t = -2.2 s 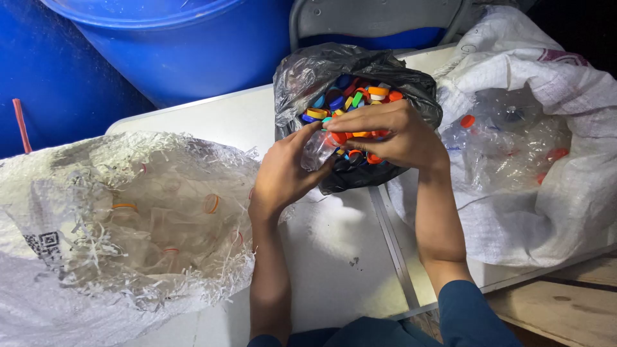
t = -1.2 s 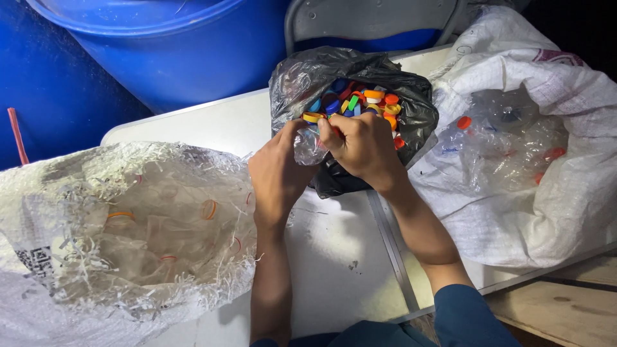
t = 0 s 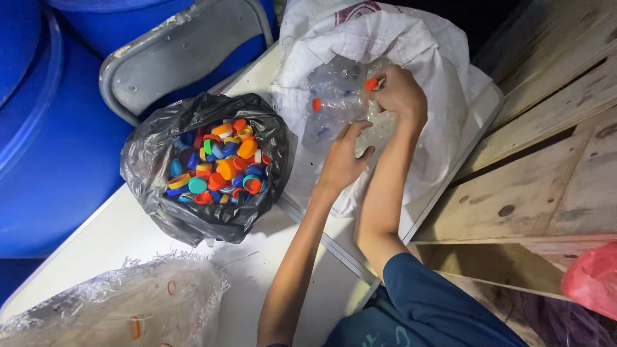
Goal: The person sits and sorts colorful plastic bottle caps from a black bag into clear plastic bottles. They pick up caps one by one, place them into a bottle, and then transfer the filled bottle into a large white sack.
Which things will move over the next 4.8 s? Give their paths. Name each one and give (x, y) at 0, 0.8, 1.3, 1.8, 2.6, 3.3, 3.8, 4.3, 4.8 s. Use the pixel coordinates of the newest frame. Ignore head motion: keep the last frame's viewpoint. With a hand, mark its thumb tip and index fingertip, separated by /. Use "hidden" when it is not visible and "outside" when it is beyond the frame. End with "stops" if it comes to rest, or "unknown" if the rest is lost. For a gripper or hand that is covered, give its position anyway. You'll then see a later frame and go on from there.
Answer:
clear crushed plastic bottle: (371, 108) (347, 114) stops
red-orange bottle cap: (371, 84) (332, 94) stops
clear bottle with pink neck ring: hidden hidden hidden hidden (134, 259) (118, 246) (165, 235) (155, 243) (156, 251)
frayed white woven sack: (121, 308) (121, 308) outside outside outside stops
left hand: (373, 150)/(369, 122) (260, 242)/(243, 212) outside outside (175, 269)/(91, 251) (128, 240)/(89, 243) (174, 236)/(152, 219) (172, 246)/(146, 226) (174, 251)/(147, 233)
right hand: (363, 101)/(371, 86) (202, 152)/(197, 133) outside outside (149, 239)/(112, 204) (175, 209)/(152, 202) (173, 195)/(159, 184) (178, 232)/(159, 219) (157, 233)/(173, 214)

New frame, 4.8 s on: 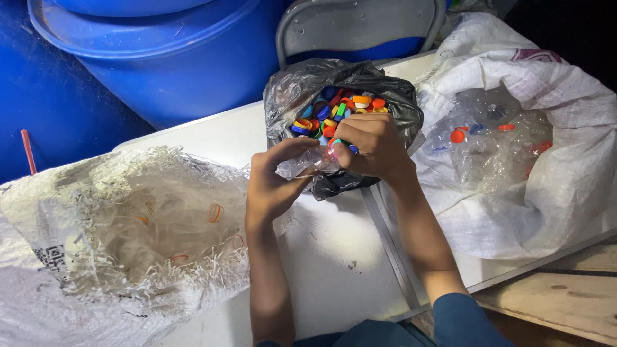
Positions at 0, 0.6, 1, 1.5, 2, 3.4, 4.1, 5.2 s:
clear bottle with pink neck ring: (310, 161) (310, 154) (334, 109) (331, 111) (346, 165) (290, 156) (271, 165) (504, 138)
teal bottle cap: (336, 143) (344, 128) (396, 97) (396, 97) (388, 111) hidden hidden hidden
thin white plastic strand: hidden (300, 176) (288, 153) (259, 140) (265, 165) hidden hidden hidden
left hand: (322, 170)/(315, 142) (331, 163)/(310, 123) (285, 153)/(271, 127) (252, 137)/(231, 165) (224, 135)/(215, 159) (257, 149)/(266, 127) (202, 155)/(233, 122) (471, 201)/(479, 177)
right hand: (331, 147)/(343, 141) (324, 138)/(341, 130) (377, 107)/(385, 90) (381, 103)/(387, 91) (387, 113)/(376, 112) (333, 125)/(331, 124) (302, 199)/(295, 150) (502, 131)/(514, 121)

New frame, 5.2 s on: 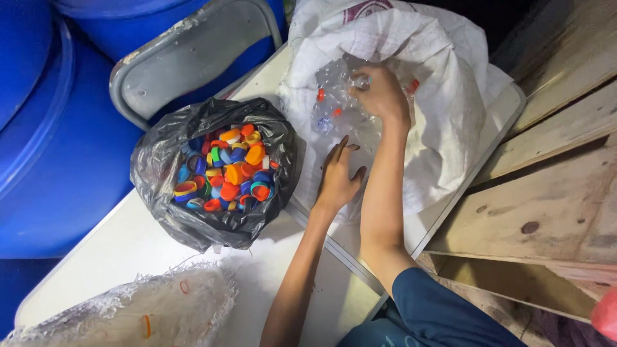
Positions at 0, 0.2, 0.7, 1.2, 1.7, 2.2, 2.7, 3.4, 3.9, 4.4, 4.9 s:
clear bottle with pink neck ring: (357, 96) (346, 91) (333, 102) stops
frayed white woven sack: (130, 313) (130, 313) (130, 313) outside outside outside stops
clear crumpled plastic bottle: hidden hidden hidden hidden hidden (115, 301) (91, 323) (120, 291) (143, 268) (143, 270) (154, 259)
white bottle cap: hidden hidden hidden hidden hidden (196, 156) (196, 156) (196, 156) (192, 144) (200, 153) (184, 155)
left hand: (362, 170)/(354, 146) (352, 178)/(345, 155) (217, 290)/(197, 296) outside outside outside/(55, 336) (88, 328)/(46, 318) (131, 274)/(108, 275) (157, 255)/(125, 248) (161, 257)/(127, 248) (170, 254)/(133, 245)
right hand: (348, 94)/(353, 79) (342, 83)/(349, 67) (253, 118)/(255, 106) (130, 332)/(127, 313) outside/(100, 345) (161, 279)/(132, 256) (166, 307)/(129, 290) (216, 153)/(205, 147) (198, 156)/(182, 138) (198, 155)/(200, 146) (186, 171)/(178, 150)

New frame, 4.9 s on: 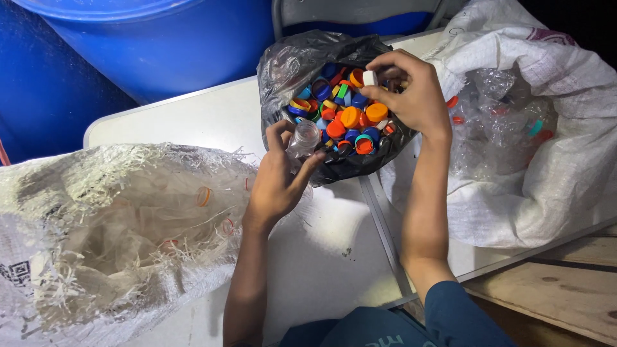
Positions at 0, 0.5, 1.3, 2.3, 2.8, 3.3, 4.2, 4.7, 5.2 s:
clear crumpled plastic bottle: (302, 149) (317, 158) (332, 160) (339, 170) (334, 167) (327, 180) (320, 154) (313, 151) (307, 168)
white bottle cap: (370, 79) (334, 142) (352, 144) (375, 93) (375, 93) (375, 93) hidden hidden hidden
white bottle cap: hidden hidden hidden (400, 130) (397, 128) (349, 137) (364, 99) (324, 122) (324, 122)
left hand: (321, 154)/(291, 126) (340, 169)/(323, 141) (354, 170)/(338, 143) (362, 182)/(344, 155) (357, 176)/(341, 151) (329, 156)/(349, 165) (341, 158)/(319, 135) (327, 159)/(307, 137) (309, 184)/(303, 160)
right hand: (364, 94)/(372, 71) (347, 162)/(332, 142) (369, 157)/(357, 142) (396, 143)/(400, 119) (393, 145)/(400, 123) (359, 151)/(345, 122) (359, 114)/(359, 87) (333, 109)/(338, 68) (358, 101)/(359, 71)

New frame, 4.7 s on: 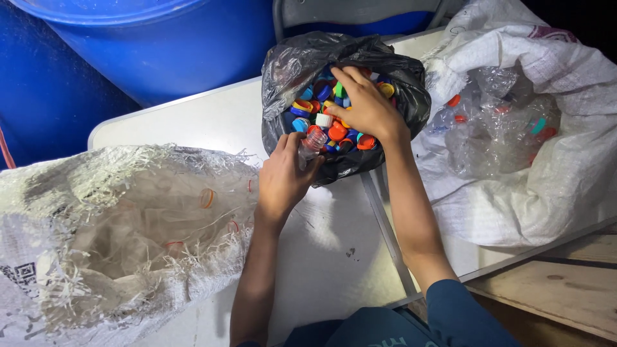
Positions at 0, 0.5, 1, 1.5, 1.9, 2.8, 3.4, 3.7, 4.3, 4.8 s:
clear crumpled plastic bottle: (309, 150) (304, 167) (304, 170) (297, 160) (297, 162) (328, 187) (354, 186) (358, 194) (354, 192) (343, 175)
white cap with blue label: hidden hidden hidden hidden hidden hidden (387, 128) (390, 128) (397, 127) (397, 109)
left hand: (324, 158)/(303, 136) (307, 184)/(300, 159) (304, 187)/(304, 161) (296, 179)/(294, 148) (292, 179)/(294, 149) (313, 202)/(333, 177) (341, 196)/(361, 169) (343, 204)/(365, 179) (341, 203)/(362, 177) (347, 190)/(355, 159)
right hand: (329, 108)/(334, 66) (354, 99)/(354, 69) (305, 128)/(294, 114) (311, 121)/(290, 105) (313, 116)/(308, 111) (345, 127)/(339, 110) (387, 142)/(380, 123) (387, 150)/(383, 128) (411, 129)/(397, 113) (400, 111)/(394, 97)

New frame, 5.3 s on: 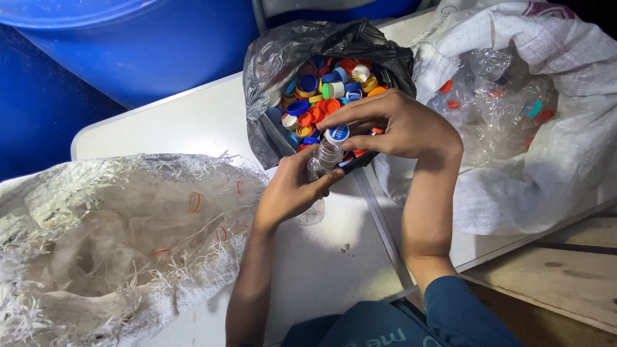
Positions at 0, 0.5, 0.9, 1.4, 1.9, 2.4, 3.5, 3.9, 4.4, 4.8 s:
clear crumpled plastic bottle: (322, 164) (319, 168) (323, 167) (302, 151) (298, 152) (295, 152) (293, 155) (296, 159) (282, 147) (287, 148)
white cap with blue label: (337, 134) (333, 143) (341, 146) (341, 106) stops
dark blue bottle cap: hidden hidden hidden hidden (335, 83) (319, 107) (304, 137) (306, 139) (288, 127) hidden
left hand: (344, 173)/(334, 159) (342, 176)/(330, 162) (343, 176)/(330, 155) (317, 157)/(300, 136) (311, 158)/(295, 136) (309, 157)/(293, 140) (311, 161)/(295, 140) (317, 167)/(303, 147) (299, 144)/(281, 129) (306, 154)/(290, 138)
right hand: (344, 148)/(323, 125) (337, 160)/(321, 135) (346, 159)/(330, 136) (356, 79)/(344, 63) (337, 93)/(334, 76) (324, 119)/(321, 103) (303, 153)/(296, 130) (298, 153)/(297, 132) (298, 148)/(291, 114) (318, 127)/(296, 99)

